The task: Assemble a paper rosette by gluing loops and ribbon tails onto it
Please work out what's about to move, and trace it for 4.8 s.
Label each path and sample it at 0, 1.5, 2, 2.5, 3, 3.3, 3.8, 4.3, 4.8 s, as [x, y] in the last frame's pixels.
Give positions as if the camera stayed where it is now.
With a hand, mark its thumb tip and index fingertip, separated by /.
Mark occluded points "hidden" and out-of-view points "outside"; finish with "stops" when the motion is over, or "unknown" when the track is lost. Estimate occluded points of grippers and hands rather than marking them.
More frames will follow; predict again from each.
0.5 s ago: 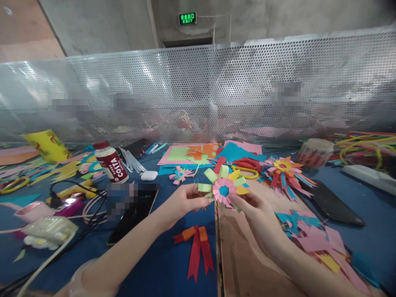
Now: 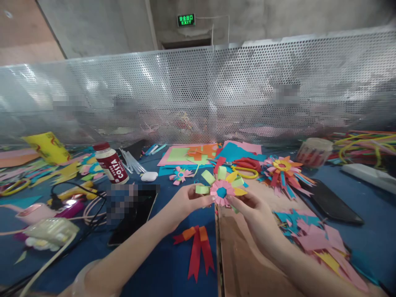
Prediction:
pink paper rosette with blue centre and green loops: [222, 192] [220, 194] [215, 188] [207, 184] [207, 186] [206, 184] [185, 206] stops
light green paper loop: hidden [205, 206] [200, 200] [195, 195] [194, 198] [175, 199] hidden hidden hidden
left hand: [216, 199]/[214, 196] [213, 198]/[212, 201] [209, 191]/[208, 191] [203, 188]/[203, 186] [204, 189]/[204, 187] [184, 193]/[183, 194] unknown
right hand: [228, 194]/[226, 195] [228, 195]/[225, 193] [230, 190]/[223, 193] [207, 243]/[206, 235] [221, 186]/[232, 173] [212, 183]/[216, 174] [179, 192]/[175, 178] [156, 188]/[154, 186] [181, 180]/[177, 182]

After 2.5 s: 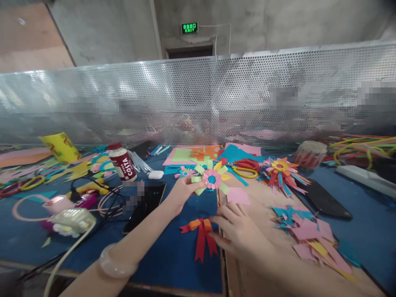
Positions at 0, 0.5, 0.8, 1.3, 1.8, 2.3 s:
pink paper rosette with blue centre and green loops: [212, 179] [212, 181] [211, 180] [193, 198] stops
light green paper loop: [200, 190] [200, 192] [183, 192] hidden hidden hidden
left hand: [208, 184]/[207, 182] [208, 185]/[208, 183] [191, 187]/[190, 188] unknown
right hand: [212, 231]/[211, 224] [224, 181]/[234, 171] [215, 180]/[219, 173] [186, 187]/[182, 175] [165, 183]/[164, 182] [188, 176]/[185, 178]

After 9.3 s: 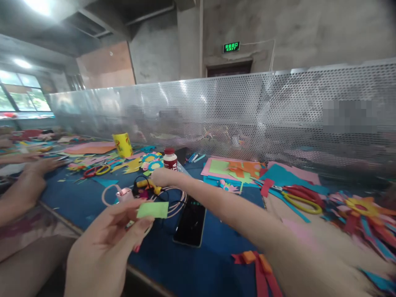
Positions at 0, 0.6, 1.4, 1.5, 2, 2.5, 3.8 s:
pink paper rosette with blue centre and green loops: [258, 224] [257, 222] [268, 207] [267, 208] [263, 213] [262, 214] [264, 216]
light green paper loop: [153, 210] [228, 222] [248, 215] [250, 216] [250, 219] stops
left hand: [148, 215]/[137, 204] [232, 224]/[219, 225] [251, 216]/[240, 218] [252, 216]/[241, 219] [254, 219]/[242, 220] [255, 221]/[242, 222] [259, 217]/[250, 212]
right hand: [146, 168]/[151, 172] [259, 223]/[262, 211] [271, 203]/[270, 196] [270, 205]/[270, 198] [266, 209]/[265, 203] [264, 211]/[265, 205] [267, 212]/[273, 210]

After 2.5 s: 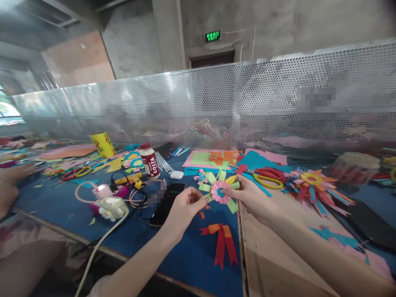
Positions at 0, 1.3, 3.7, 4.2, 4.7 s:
pink paper rosette with blue centre and green loops: [221, 192] [220, 193] hidden [239, 246] [237, 233]
light green paper loop: [209, 198] [209, 200] hidden [216, 220] hidden
left hand: [211, 198]/[202, 201] [215, 195]/[213, 193] unknown

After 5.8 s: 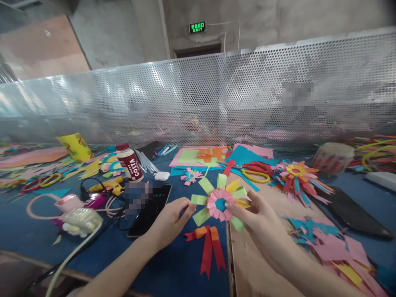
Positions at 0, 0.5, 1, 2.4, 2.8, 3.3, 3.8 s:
light green paper loop: [202, 217] [203, 209] [205, 202] [204, 208] stops
yellow hot glue gun: [110, 185] [110, 185] [110, 185] [110, 185] [96, 188] [104, 163] [173, 124]
orange paper loop: [200, 233] [201, 232] [206, 217] [197, 218] stops
left hand: [194, 206]/[194, 216] [201, 237]/[198, 231] [205, 222]/[203, 218] [165, 186]/[156, 194] [128, 176]/[124, 174] [113, 156]/[95, 158] [193, 171]/[167, 178]

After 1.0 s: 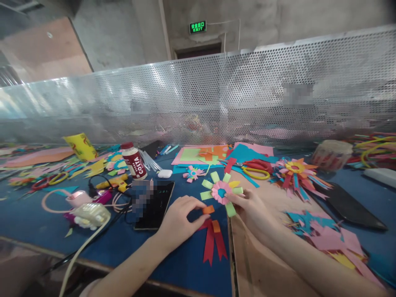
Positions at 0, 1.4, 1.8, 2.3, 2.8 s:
yellow hot glue gun: [113, 183] [113, 183] [103, 184] [111, 161] [179, 120]
orange paper loop: [208, 210] [199, 212] stops
left hand: [207, 214]/[205, 211] [169, 182]/[160, 189] [133, 174]/[128, 171] [119, 154]/[102, 156] [197, 163]/[173, 170]
right hand: [226, 193]/[229, 195] [225, 192]/[230, 184] [229, 191]/[231, 179] [235, 189]/[233, 179] [209, 168]/[183, 177]

